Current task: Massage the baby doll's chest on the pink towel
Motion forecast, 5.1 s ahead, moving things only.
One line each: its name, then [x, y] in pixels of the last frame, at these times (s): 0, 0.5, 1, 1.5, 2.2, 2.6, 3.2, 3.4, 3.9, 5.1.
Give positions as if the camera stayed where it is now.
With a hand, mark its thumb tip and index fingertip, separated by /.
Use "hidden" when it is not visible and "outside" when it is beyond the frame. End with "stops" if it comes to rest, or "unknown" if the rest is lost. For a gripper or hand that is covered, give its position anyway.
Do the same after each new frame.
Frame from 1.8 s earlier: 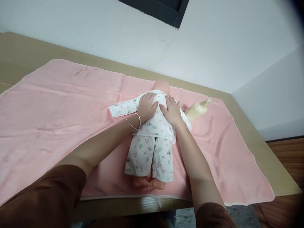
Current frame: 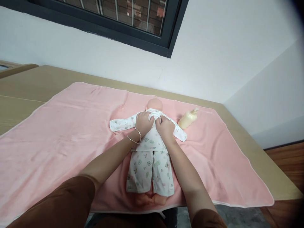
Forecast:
right hand: [159, 119]/[159, 121] [159, 119]/[157, 116] [159, 119]/[157, 113] [160, 118]/[160, 116] [160, 118]/[159, 113] stops

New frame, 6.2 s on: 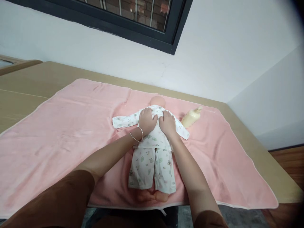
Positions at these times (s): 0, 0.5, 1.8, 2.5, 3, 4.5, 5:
left hand: [155, 115]/[154, 111] [155, 115]/[155, 112] [156, 116]/[156, 111] [155, 116]/[155, 112] [156, 115]/[155, 109] [153, 111]/[154, 108] [188, 103]/[198, 113]
right hand: [162, 116]/[162, 111] [162, 117]/[160, 111] [163, 117]/[160, 112] [163, 117]/[162, 113] [163, 116]/[164, 108] [166, 112]/[166, 103] [195, 110]/[194, 102]

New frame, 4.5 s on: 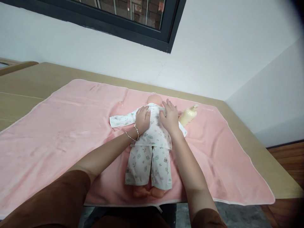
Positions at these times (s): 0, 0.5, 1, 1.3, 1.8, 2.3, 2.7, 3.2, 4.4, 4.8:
left hand: [148, 110]/[150, 107] [183, 101]/[193, 111] [175, 107]/[189, 111] [167, 114]/[181, 121] [153, 100]/[171, 104] [153, 111]/[167, 108] [160, 103]/[173, 104] [144, 97]/[160, 98] [155, 105]/[168, 104] [152, 103]/[170, 100]
right hand: [161, 111]/[161, 102] [190, 108]/[190, 100] [191, 109]/[189, 102] [198, 104]/[197, 96] [166, 114]/[171, 92] [142, 140]/[147, 104] [146, 131]/[156, 99] [128, 152]/[135, 113] [136, 147]/[144, 116] [144, 149]/[147, 109]

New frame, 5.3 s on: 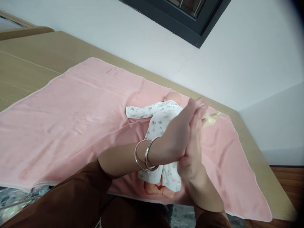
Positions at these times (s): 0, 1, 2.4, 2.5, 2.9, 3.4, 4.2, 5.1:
right hand: [186, 165]/[200, 115] [171, 117]/[169, 108] [173, 113]/[171, 106] [174, 113]/[172, 106] [174, 114]/[174, 107] [174, 113]/[172, 105] [175, 114]/[175, 105] [179, 112]/[176, 107]

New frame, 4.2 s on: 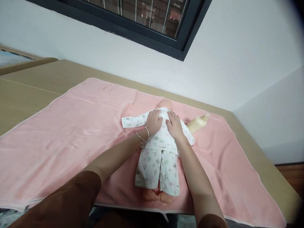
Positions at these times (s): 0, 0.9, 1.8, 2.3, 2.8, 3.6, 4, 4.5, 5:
left hand: [160, 116]/[161, 111] [161, 118]/[163, 112] [165, 118]/[163, 112] [163, 118]/[162, 115] [164, 118]/[166, 115] [164, 118]/[163, 117] [164, 118]/[164, 113] [164, 117]/[162, 117] [164, 118]/[163, 112]
right hand: [167, 120]/[167, 112] [171, 118]/[168, 113] [170, 118]/[168, 114] [171, 119]/[170, 121] [170, 118]/[169, 116] [170, 119]/[169, 121] [170, 119]/[169, 113] [171, 119]/[170, 121] [170, 119]/[170, 113]

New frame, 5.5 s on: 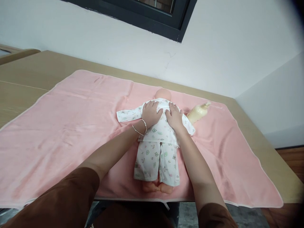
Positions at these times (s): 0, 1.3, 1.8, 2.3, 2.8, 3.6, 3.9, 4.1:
left hand: [161, 109]/[160, 103] [162, 110]/[161, 108] [162, 110]/[163, 106] [161, 110]/[160, 103] [161, 110]/[161, 109] [161, 109]/[160, 104] stops
right hand: [167, 110]/[168, 103] [167, 110]/[167, 108] [167, 111]/[166, 104] [167, 111]/[165, 103] [168, 111]/[167, 110] [168, 111]/[167, 104] stops

